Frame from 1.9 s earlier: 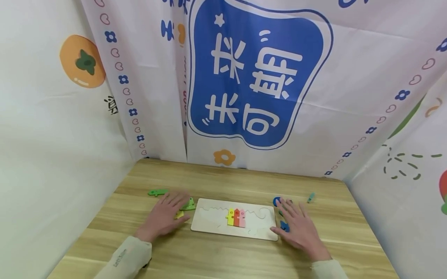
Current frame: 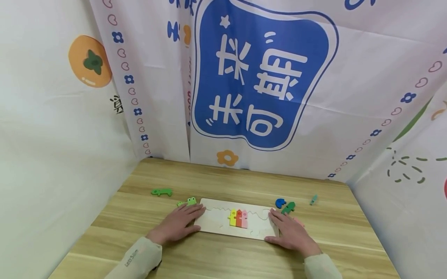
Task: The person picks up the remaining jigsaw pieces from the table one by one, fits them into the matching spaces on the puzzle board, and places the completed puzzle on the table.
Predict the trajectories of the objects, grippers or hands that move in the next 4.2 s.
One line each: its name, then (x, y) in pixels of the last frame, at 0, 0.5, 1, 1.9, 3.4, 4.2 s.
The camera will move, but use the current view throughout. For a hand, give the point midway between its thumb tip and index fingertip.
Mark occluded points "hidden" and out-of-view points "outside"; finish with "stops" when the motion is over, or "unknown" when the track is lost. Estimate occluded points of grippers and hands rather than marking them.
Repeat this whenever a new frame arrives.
green crocodile front leg piece: (162, 191) (162, 191) (162, 191) (166, 192) (168, 195) (187, 194)
left hand: (197, 217) (182, 209) (173, 213) (164, 198) (164, 192) (183, 192)

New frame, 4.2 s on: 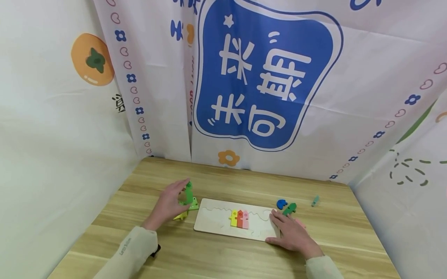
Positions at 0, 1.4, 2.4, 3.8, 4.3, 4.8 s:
green crocodile front leg piece: (189, 194) (221, 217) (228, 219) stops
left hand: (184, 192) (217, 216) (224, 218) (225, 219) (214, 215) (208, 215)

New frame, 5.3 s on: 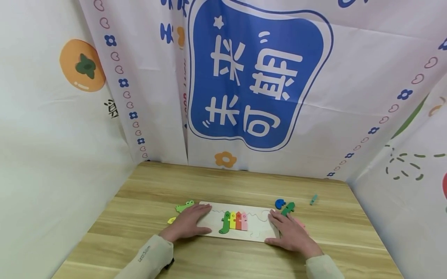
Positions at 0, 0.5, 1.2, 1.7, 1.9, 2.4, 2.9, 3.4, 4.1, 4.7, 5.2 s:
yellow puzzle piece: (172, 220) (183, 216) (186, 218) (186, 217) (186, 216) (187, 215) (186, 214) (187, 213) (186, 214) (197, 207) (206, 206)
left hand: (206, 217) (188, 212) (183, 219) (182, 215) (181, 214) (182, 212) (181, 211) (182, 212) (182, 215) (193, 206) (203, 206)

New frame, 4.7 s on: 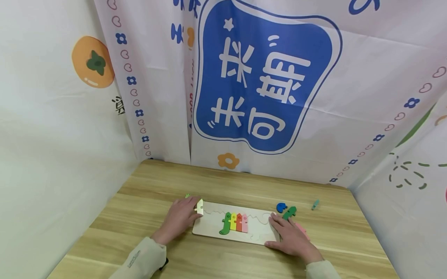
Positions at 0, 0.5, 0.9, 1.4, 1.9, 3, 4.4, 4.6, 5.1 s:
yellow puzzle piece: (200, 207) (209, 206) (213, 209) (219, 216) (221, 218) stops
left hand: (196, 206) (205, 206) (210, 209) (215, 216) (217, 218) (218, 219) (212, 217) (208, 219) (205, 221)

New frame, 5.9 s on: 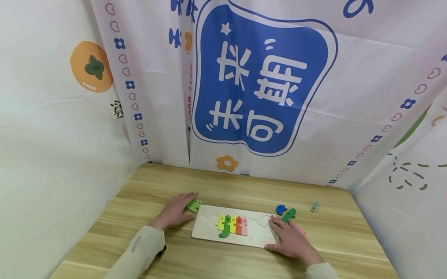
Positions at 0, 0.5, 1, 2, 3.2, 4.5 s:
light green crocodile head piece: (193, 206) (192, 207) (191, 206) (204, 211) (211, 220) (211, 221)
left hand: (191, 204) (189, 207) (188, 205) (201, 211) (210, 220) (211, 220)

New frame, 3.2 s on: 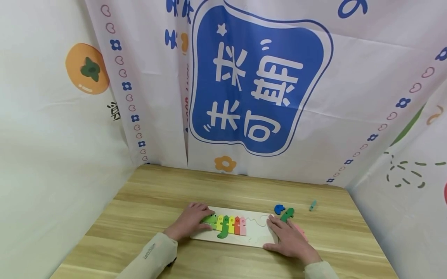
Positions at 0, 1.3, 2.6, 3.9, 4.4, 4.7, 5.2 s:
left hand: (208, 220) (209, 220) (200, 219) stops
right hand: (258, 232) (259, 232) (259, 231) (280, 220) (279, 220) (288, 211) (295, 217)

